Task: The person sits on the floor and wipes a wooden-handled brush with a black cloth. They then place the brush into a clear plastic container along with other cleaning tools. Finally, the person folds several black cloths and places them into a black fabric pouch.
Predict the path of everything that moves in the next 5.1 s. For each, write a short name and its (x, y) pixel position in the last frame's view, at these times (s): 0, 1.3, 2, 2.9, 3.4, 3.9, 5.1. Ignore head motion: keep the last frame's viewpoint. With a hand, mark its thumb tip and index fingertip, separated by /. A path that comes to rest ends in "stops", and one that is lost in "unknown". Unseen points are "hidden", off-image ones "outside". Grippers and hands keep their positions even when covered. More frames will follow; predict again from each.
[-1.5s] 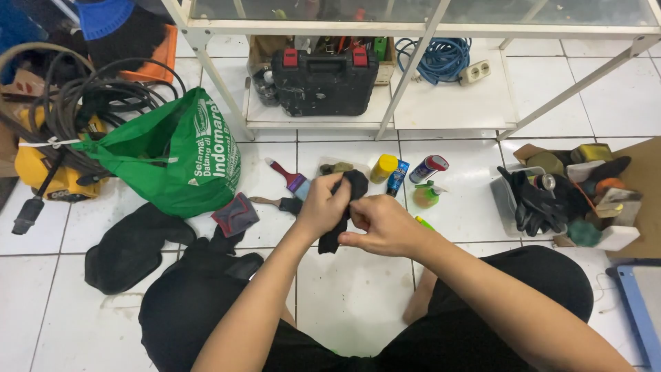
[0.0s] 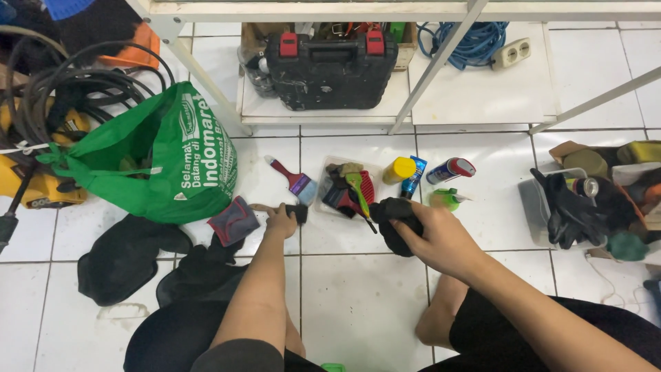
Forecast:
black cloth: (397, 223) (432, 176) (389, 215) (392, 214) (404, 194) (394, 198) (397, 194)
wooden-handled brush with black bristles: (284, 211) (390, 196) (382, 182) (370, 167) (387, 152) (372, 164) (395, 153)
left hand: (292, 212)/(282, 205) (383, 176)/(392, 155) (376, 185)/(383, 167) (363, 192)/(371, 167) (395, 187)/(375, 164) (391, 200)/(384, 193) (389, 213)/(384, 197)
right hand: (395, 224)/(402, 229) (456, 167)/(444, 156) (395, 228)/(383, 204) (409, 197)/(378, 200) (415, 210)/(406, 199) (407, 195)/(392, 183) (398, 177)/(391, 197)

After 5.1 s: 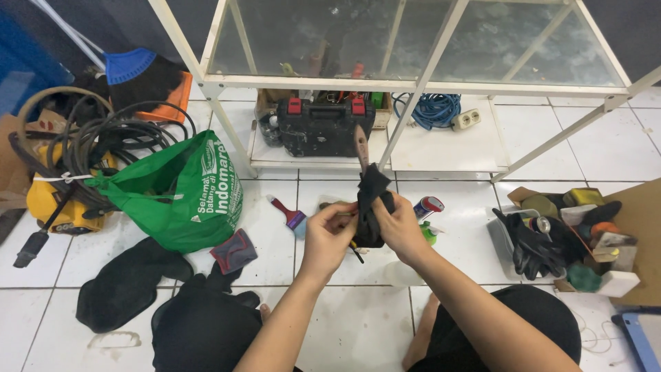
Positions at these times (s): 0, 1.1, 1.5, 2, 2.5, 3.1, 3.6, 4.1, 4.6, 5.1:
black cloth: (372, 207) (358, 234) (382, 178) (360, 202) (380, 179) (349, 211) (379, 180) (380, 222) (372, 220) (383, 215)
wooden-handled brush with black bristles: (364, 163) (355, 178) (318, 185) (364, 182) (367, 213) (362, 184) (368, 221) (344, 192) (357, 184) (344, 197)
left hand: (364, 217)/(360, 206) (341, 203)/(349, 202) (318, 197)/(325, 196) (358, 213)/(359, 211) (365, 220)/(366, 219) (350, 211)/(359, 209) (365, 223)/(369, 220) (342, 203)/(346, 200) (354, 210)/(354, 208) (331, 211)/(327, 194)
right hand: (371, 193)/(367, 210) (358, 214)/(360, 225) (407, 168)/(394, 165) (365, 196)/(374, 187) (382, 175)/(408, 159) (353, 201)/(351, 190) (380, 163)/(383, 157) (373, 198)/(366, 192) (362, 208)/(370, 190) (376, 185)/(376, 178)

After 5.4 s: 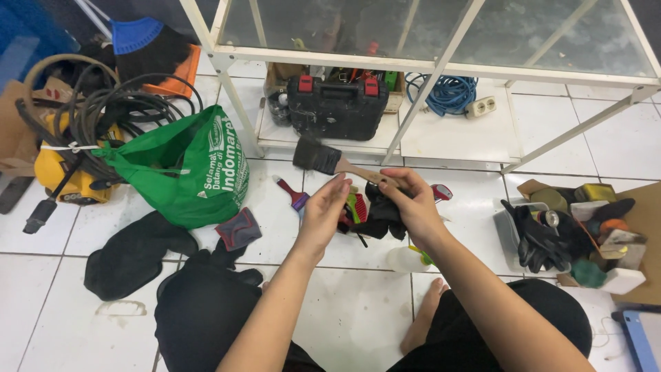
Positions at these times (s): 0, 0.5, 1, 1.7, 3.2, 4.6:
black cloth: (383, 211) (379, 202) (366, 199) (371, 220) (378, 244) (300, 232)
wooden-handled brush with black bristles: (339, 165) (327, 170) (361, 173) (332, 169) (338, 202) (338, 202)
left hand: (348, 186)/(343, 174) (330, 181)/(339, 178) (352, 196)/(365, 214) (325, 190)/(343, 180) (305, 194)/(296, 175) (274, 201)/(270, 181)
right hand: (378, 186)/(381, 171) (377, 186)/(378, 173) (365, 204)/(357, 187) (377, 187)/(370, 187) (362, 228)/(366, 220) (290, 224)/(290, 222)

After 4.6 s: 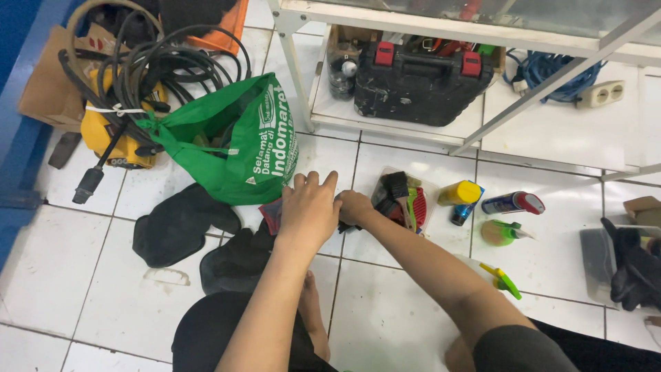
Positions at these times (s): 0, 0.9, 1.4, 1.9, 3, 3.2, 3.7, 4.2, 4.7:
black cloth: (349, 222) (513, 170) (475, 171) (456, 179) (443, 188) (450, 189) (432, 217) (454, 232) (455, 231)
red-handled brush with blue bristles: hidden (465, 180) (462, 166) (451, 159) (470, 153) (477, 154) (416, 167) stops
left hand: (337, 202)/(332, 175) (442, 212)/(449, 220) (424, 185)/(450, 212) (411, 182)/(435, 213) (447, 199)/(447, 173) (468, 208)/(435, 151) (426, 159)/(437, 166) (421, 169)/(416, 176) (428, 164)/(437, 190)
right hand: (339, 213)/(340, 209) (518, 178)/(530, 141) (481, 172)/(478, 158) (445, 203)/(436, 192) (459, 183)/(448, 180) (460, 181)/(487, 165) (431, 213)/(453, 185) (454, 219)/(458, 194) (450, 229)/(458, 186)

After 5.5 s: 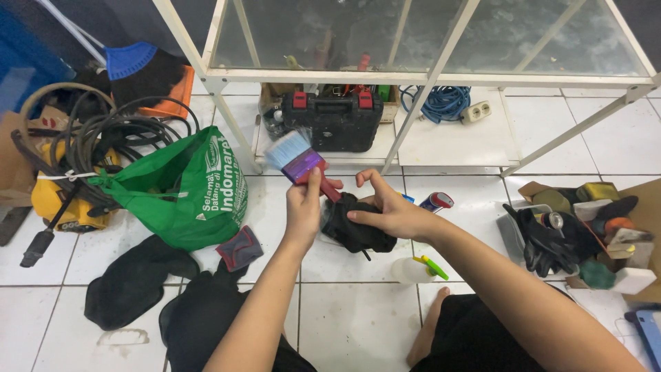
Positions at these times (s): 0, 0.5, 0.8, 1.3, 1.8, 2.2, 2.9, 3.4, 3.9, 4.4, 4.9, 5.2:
black cloth: (357, 225) (359, 222) (355, 227) (356, 226) (373, 229) (357, 287) (331, 279) stops
wooden-handled brush with black bristles: hidden hidden hidden hidden (340, 216) (340, 216) (340, 216) (340, 216) (339, 222) (327, 226) (362, 183) (417, 167)
red-handled brush with blue bristles: (308, 170) (344, 182) (320, 170) (303, 166) (355, 207) (355, 207) (355, 207) (355, 207) (351, 206) (346, 213) (404, 178) (498, 161)
clear plastic container of brushes: (344, 224) (344, 224) (344, 224) (344, 224) (344, 224) (344, 224) (344, 224) (343, 211) (340, 218) (335, 235) (384, 205) (469, 194)
left hand: (316, 170)/(333, 173) (358, 175)/(370, 199) (325, 166)/(346, 167) (308, 164)/(327, 161) (323, 228)/(307, 212) (330, 238)/(315, 219) (334, 235)/(326, 217) (332, 227)/(325, 211) (328, 228)/(319, 213) (301, 227)/(279, 232) (332, 196)/(322, 178) (374, 180)/(361, 160)
right hand: (352, 216)/(357, 190) (361, 183)/(359, 171) (347, 197)/(339, 182) (348, 211)/(339, 205) (367, 213)/(372, 213) (354, 266)/(363, 270) (343, 273)/(350, 273) (356, 251)/(353, 261) (361, 248)/(363, 252) (362, 252)/(357, 254) (417, 218)/(406, 225) (450, 230)/(483, 211)

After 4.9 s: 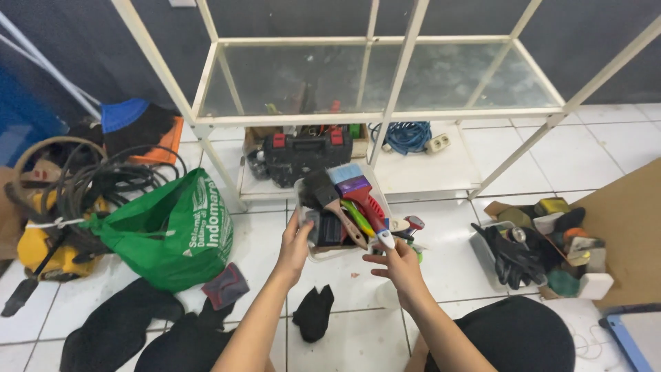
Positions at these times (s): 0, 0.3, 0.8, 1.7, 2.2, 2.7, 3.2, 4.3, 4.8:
wooden-handled brush with black bristles: (334, 207) (376, 187) (498, 97) outside outside outside (505, 77) (464, 171) (493, 126)
red-handled brush with blue bristles: (356, 190) (416, 168) (584, 72) outside outside outside (588, 66) (547, 171) (593, 93)
clear plastic container of brushes: (342, 212) (388, 194) (516, 119) outside outside (585, 21) (525, 99) (486, 186) (516, 139)
left hand: (309, 222)/(300, 208) (342, 203)/(332, 188) (447, 118)/(437, 106) outside outside (514, 41)/outside (449, 119)/(428, 74) (416, 202)/(400, 166) (448, 153)/(425, 119)
right hand: (383, 233)/(376, 243) (410, 239)/(437, 222) (528, 180)/(580, 146) outside outside (623, 97)/outside (558, 161)/(596, 134) (505, 239)/(529, 222) (531, 201)/(560, 184)

